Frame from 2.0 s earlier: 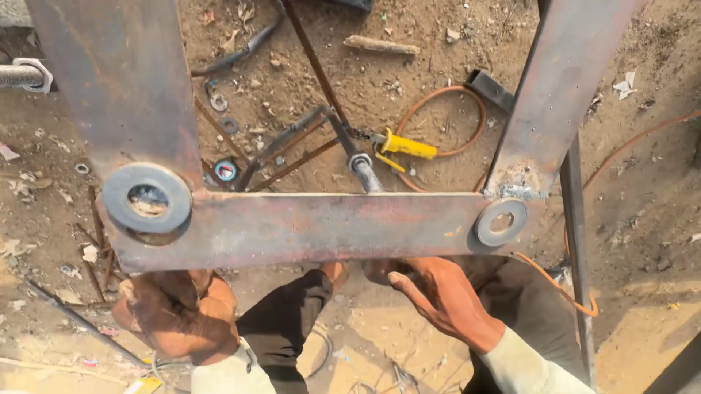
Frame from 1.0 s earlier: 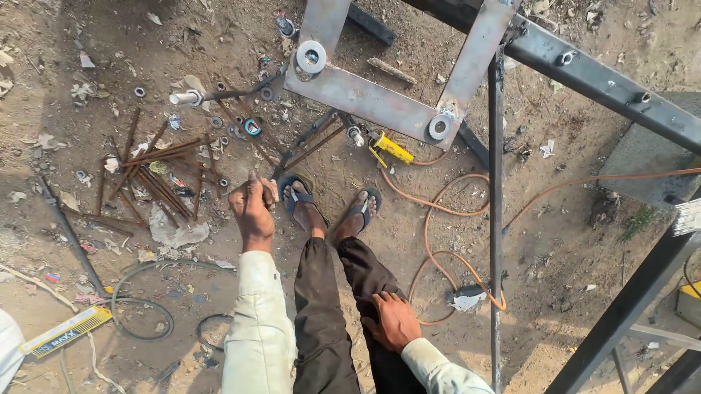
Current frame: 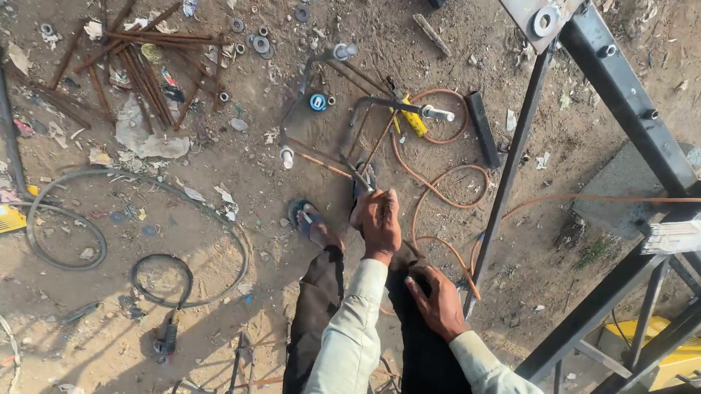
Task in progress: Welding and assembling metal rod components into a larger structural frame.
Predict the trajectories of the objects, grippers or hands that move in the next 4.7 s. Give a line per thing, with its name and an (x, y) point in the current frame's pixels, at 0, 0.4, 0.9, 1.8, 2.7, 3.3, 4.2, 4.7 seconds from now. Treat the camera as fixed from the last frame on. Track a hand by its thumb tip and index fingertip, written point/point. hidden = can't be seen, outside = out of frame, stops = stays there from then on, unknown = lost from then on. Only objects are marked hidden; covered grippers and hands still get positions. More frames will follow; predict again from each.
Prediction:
steel anchor bolt cage with rebar crosspieces: (350, 118) (345, 143) (345, 146) (328, 167) (346, 194) (347, 197) (342, 178) (344, 174)
left hand: (390, 187)/(389, 206) (402, 199)/(402, 200) (282, 230)/(289, 229) (318, 251)/(316, 241) (346, 298)/(347, 292) (345, 302)/(354, 297) (300, 249)/(310, 254) (303, 241)/(310, 245)
right hand: (397, 284)/(402, 271) (403, 319)/(411, 303) (405, 316)/(410, 304) (405, 212)/(413, 208) (426, 269)/(431, 271) (420, 275)/(428, 281) (375, 269)/(379, 281) (371, 271)/(379, 284)

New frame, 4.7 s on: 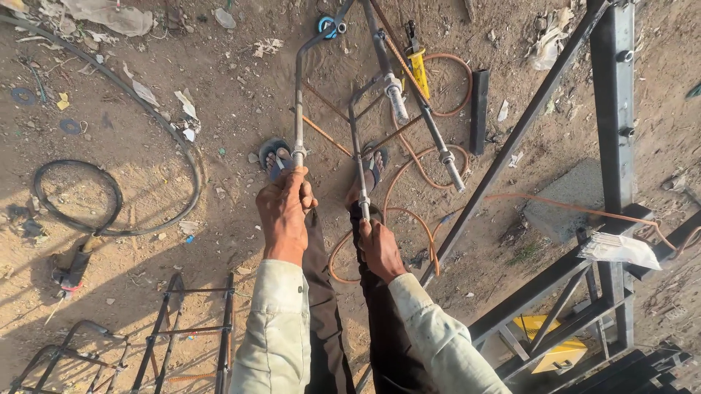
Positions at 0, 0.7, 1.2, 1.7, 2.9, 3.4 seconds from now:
steel anchor bolt cage with rebar crosspieces: (359, 104) (337, 117) (335, 120) (306, 121) (261, 135) (287, 143)
left hand: (303, 165)/(309, 173) (308, 172)/(311, 180) (287, 171)/(290, 178) (213, 208)/(220, 207) (201, 238)/(214, 249) (229, 247)/(240, 252)
right hand: (360, 222)/(363, 239) (322, 238)/(327, 260) (425, 216)/(410, 225) (390, 208)/(377, 228) (344, 219)/(332, 234) (379, 220)/(367, 231)

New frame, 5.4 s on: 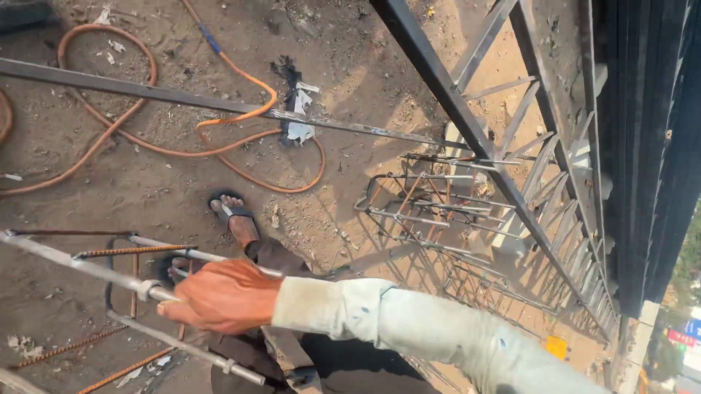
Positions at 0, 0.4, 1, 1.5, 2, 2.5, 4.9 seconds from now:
steel anchor bolt cage with rebar crosspieces: (104, 301) (410, 156) (556, 52) (491, 57) (488, 54) (448, 57) (448, 57)
right hand: (168, 313)/(208, 309) (502, 250)/(493, 282) (544, 147)/(526, 152) (478, 152)/(464, 157) (480, 154)/(463, 157) (376, 267)/(369, 243) outside

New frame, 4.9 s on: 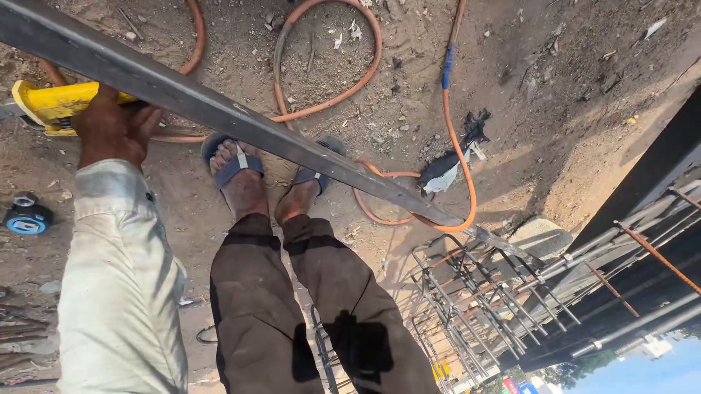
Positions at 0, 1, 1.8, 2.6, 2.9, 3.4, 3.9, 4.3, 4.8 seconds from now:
yellow welding electrode holder: (64, 105) outside outside outside outside outside outside outside outside
left hand: (106, 79)/(117, 89) outside outside outside outside outside outside outside outside
right hand: outside/(676, 15) outside outside outside outside outside outside outside outside

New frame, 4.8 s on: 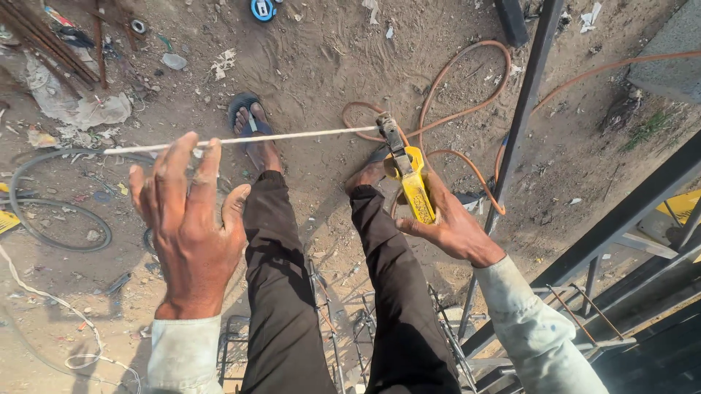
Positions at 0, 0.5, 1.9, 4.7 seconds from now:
yellow welding electrode holder: (410, 177) (412, 205) (326, 258) outside
thin welding electrode: (243, 140) (364, 55) (296, 151) outside
bunch of short rusty rebar pieces: (121, 7) (121, 7) outside hidden
left hand: (253, 199)/(231, 159) (148, 180)/(142, 177) (129, 26)/(118, 13) unknown
right hand: (404, 231)/(411, 182) (401, 228)/(404, 197) (298, 278)/(320, 261) outside

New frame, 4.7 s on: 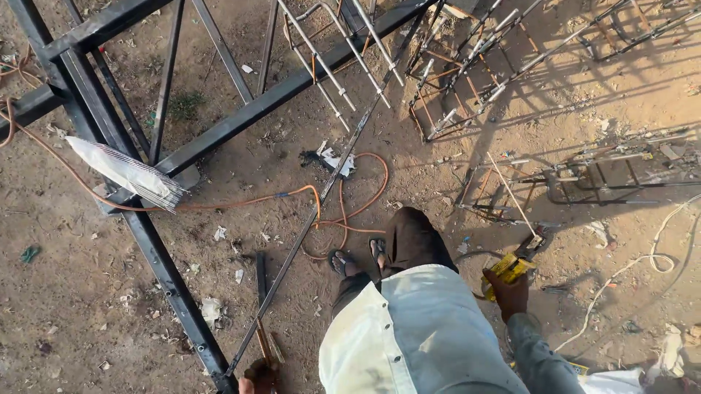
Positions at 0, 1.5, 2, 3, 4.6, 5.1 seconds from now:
yellow welding electrode holder: (509, 268) (498, 224) (471, 269) (462, 233) hidden hidden
thin welding electrode: (512, 195) (499, 154) (518, 209) (491, 172) hidden hidden
bunch of short rusty rebar pieces: hidden (240, 231) (195, 105) (339, 40) (345, 40) (340, 45)
right hand: (486, 270)/(503, 269) (473, 224)/(490, 223) (445, 257)/(471, 270) (434, 234)/(449, 234) unknown

